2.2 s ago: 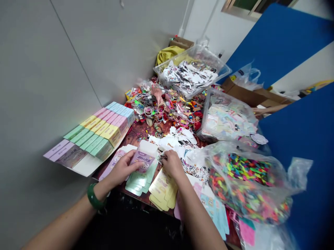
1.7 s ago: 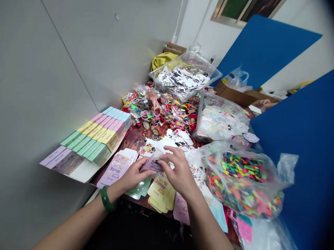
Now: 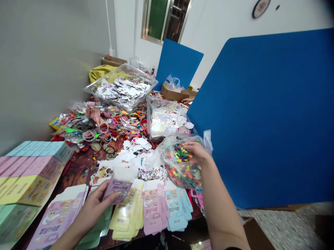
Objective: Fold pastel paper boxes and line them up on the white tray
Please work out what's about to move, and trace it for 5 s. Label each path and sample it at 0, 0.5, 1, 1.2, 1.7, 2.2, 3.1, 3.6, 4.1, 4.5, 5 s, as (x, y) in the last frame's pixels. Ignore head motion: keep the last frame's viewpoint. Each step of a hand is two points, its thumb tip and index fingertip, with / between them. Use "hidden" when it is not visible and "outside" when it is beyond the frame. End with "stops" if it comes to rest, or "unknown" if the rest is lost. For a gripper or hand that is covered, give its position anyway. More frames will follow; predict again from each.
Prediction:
purple paper box: (120, 187) (124, 186) (107, 188) (101, 191) (93, 189) (94, 188) (83, 188) (95, 191) (99, 191) (100, 194) (102, 195)
dark hair tie with green charm: hidden hidden hidden hidden (105, 145) (109, 147) (100, 147) (102, 173) (106, 184) (102, 182) (95, 186)
small yellow plastic trinket: (183, 146) (127, 174) hidden hidden hidden hidden hidden hidden hidden hidden hidden
left hand: (119, 190)/(119, 181) (125, 190)/(127, 177) (106, 193)/(109, 183) (100, 196)/(103, 184) (92, 193)/(95, 181) (92, 195)/(96, 183) (82, 193)/(86, 183) (93, 202)/(95, 189) (101, 199)/(102, 189) (103, 201)/(104, 190) (105, 202)/(106, 191)
right hand: (183, 147)/(183, 147) (127, 172)/(125, 171) (122, 148)/(121, 150) (113, 147)/(112, 149) (107, 146)/(105, 145) (112, 147)/(108, 145) (97, 142)/(96, 133) (101, 174)/(99, 168) (109, 185)/(98, 182) (105, 182)/(96, 179) (104, 187)/(94, 172)

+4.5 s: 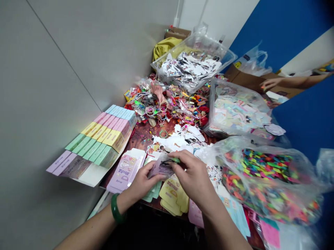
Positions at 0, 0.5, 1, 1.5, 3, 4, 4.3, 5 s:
purple paper box: (162, 167) (164, 169) (163, 171) (162, 170) (180, 183) (175, 197) stops
left hand: (165, 175)/(164, 165) (167, 177)/(166, 167) (165, 177)/(165, 165) (163, 175)/(164, 165) (179, 194)/(180, 178) (172, 201)/(174, 191) (175, 198)/(176, 191) (176, 195)/(178, 194)
right hand: (174, 162)/(168, 156) (173, 166)/(167, 149) (178, 167)/(180, 174) (180, 170)/(177, 174) (188, 185)/(188, 185) (181, 203)/(179, 196) (184, 202)/(179, 196) (186, 200)/(181, 197)

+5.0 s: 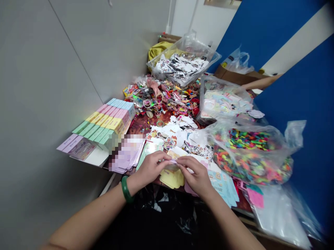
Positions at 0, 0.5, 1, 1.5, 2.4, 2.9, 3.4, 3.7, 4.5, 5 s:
purple paper box: (172, 163) (173, 166) (123, 154) (83, 144) (77, 145) (83, 145) (79, 146) stops
purple paper box: hidden hidden hidden hidden hidden hidden (134, 149) (134, 149) (129, 151) (137, 170)
left hand: (172, 161)/(173, 162) (165, 170)/(172, 168) (117, 162)/(117, 154) (73, 153)/(74, 147) (66, 153)/(64, 148) (80, 155)/(75, 148) (135, 157)/(126, 140) (132, 155)/(124, 139) (123, 146)/(121, 150) (132, 175)/(152, 162)
right hand: (181, 165)/(176, 163) (182, 174)/(175, 167) (164, 165)/(160, 162) (86, 158)/(80, 158) (82, 157)/(76, 157) (93, 158)/(83, 159) (145, 150)/(142, 149) (152, 153)/(149, 152) (151, 154)/(149, 153) (154, 158)/(155, 165)

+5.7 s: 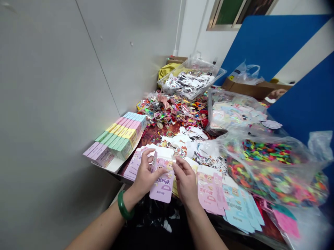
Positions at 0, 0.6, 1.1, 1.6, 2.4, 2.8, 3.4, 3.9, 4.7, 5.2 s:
purple paper box: (163, 181) (159, 184) (161, 182) (161, 180) (168, 160) (167, 154) (180, 163) (183, 172) (174, 171) (169, 160)
small pastel card: hidden hidden hidden hidden (226, 117) (225, 112) (194, 146) hidden hidden hidden
left hand: (167, 168)/(155, 151) (163, 171)/(166, 161) (167, 187)/(173, 178) (161, 162)/(168, 165) (166, 163)/(164, 154) (168, 155)/(166, 149) (180, 164)/(180, 152) (181, 174)/(182, 165) (176, 170)/(175, 164) (170, 159)/(169, 155)
right hand: (174, 164)/(173, 157) (170, 165)/(168, 161) (170, 165)/(168, 165) (174, 162)/(170, 156) (227, 118)/(227, 117) (229, 108)/(232, 109) (196, 138)/(194, 144) (190, 140)/(188, 142) (190, 138)/(194, 140) (197, 135)/(198, 137)

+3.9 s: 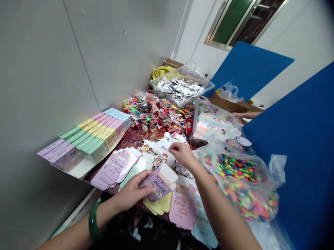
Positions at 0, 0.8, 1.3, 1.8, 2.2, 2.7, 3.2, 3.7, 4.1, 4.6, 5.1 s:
purple paper box: (159, 184) (149, 182) (146, 169) (149, 164) (156, 163) (156, 153) (149, 153) (148, 170) (156, 168) (165, 162) (172, 163)
blue cartoon sticker: hidden (168, 147) (174, 147) (182, 144) (171, 147) (160, 184) (154, 187) (178, 156) hidden hidden hidden
left hand: (155, 188)/(158, 176) (151, 182)/(152, 174) (146, 170)/(147, 164) (151, 164)/(151, 158) (157, 163)/(158, 155) (156, 156)/(154, 150) (150, 155)/(147, 149) (146, 173)/(147, 163) (157, 171)/(156, 162) (166, 162)/(164, 155) (173, 163)/(170, 156)
right hand: (172, 149)/(170, 151) (173, 146)/(176, 149) (179, 144)/(180, 147) (186, 143)/(188, 144) (179, 144)/(180, 147) (176, 154)/(176, 157) (157, 190)/(157, 181) (186, 157)/(185, 160) (185, 159)/(182, 157) (224, 158)/(222, 160) (237, 161)/(240, 167)

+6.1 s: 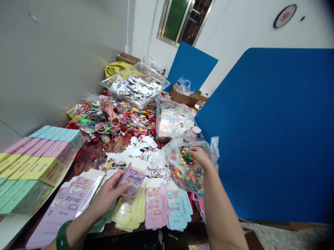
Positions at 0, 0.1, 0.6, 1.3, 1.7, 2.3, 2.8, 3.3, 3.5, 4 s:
purple paper box: (133, 181) (134, 180) (129, 177) (108, 177) (92, 174) (93, 172) (96, 175) (102, 172) (102, 172) (95, 175)
neon green plastic trinket: hidden (184, 150) (131, 167) (109, 169) (93, 165) (94, 164) (98, 165) (103, 163) hidden hidden
beige hair clip: (105, 139) (105, 139) (105, 139) (104, 139) (106, 140) (117, 140) (124, 144) (111, 157) (110, 159) hidden
left hand: (131, 181)/(131, 170) (132, 182)/(133, 171) (129, 180)/(130, 169) (106, 182)/(109, 174) (90, 177)/(94, 170) (91, 176)/(94, 167) (94, 178)/(98, 168) (101, 176)/(102, 167) (103, 177)/(104, 167) (104, 178)/(106, 168)
right hand: (187, 152)/(187, 155) (185, 151)/(186, 154) (137, 163)/(134, 164) (104, 140)/(103, 138) (103, 139)/(104, 140) (114, 142)/(113, 143) (121, 144)/(119, 142) (110, 159)/(102, 160) (109, 161)/(100, 157) (97, 174)/(95, 177)

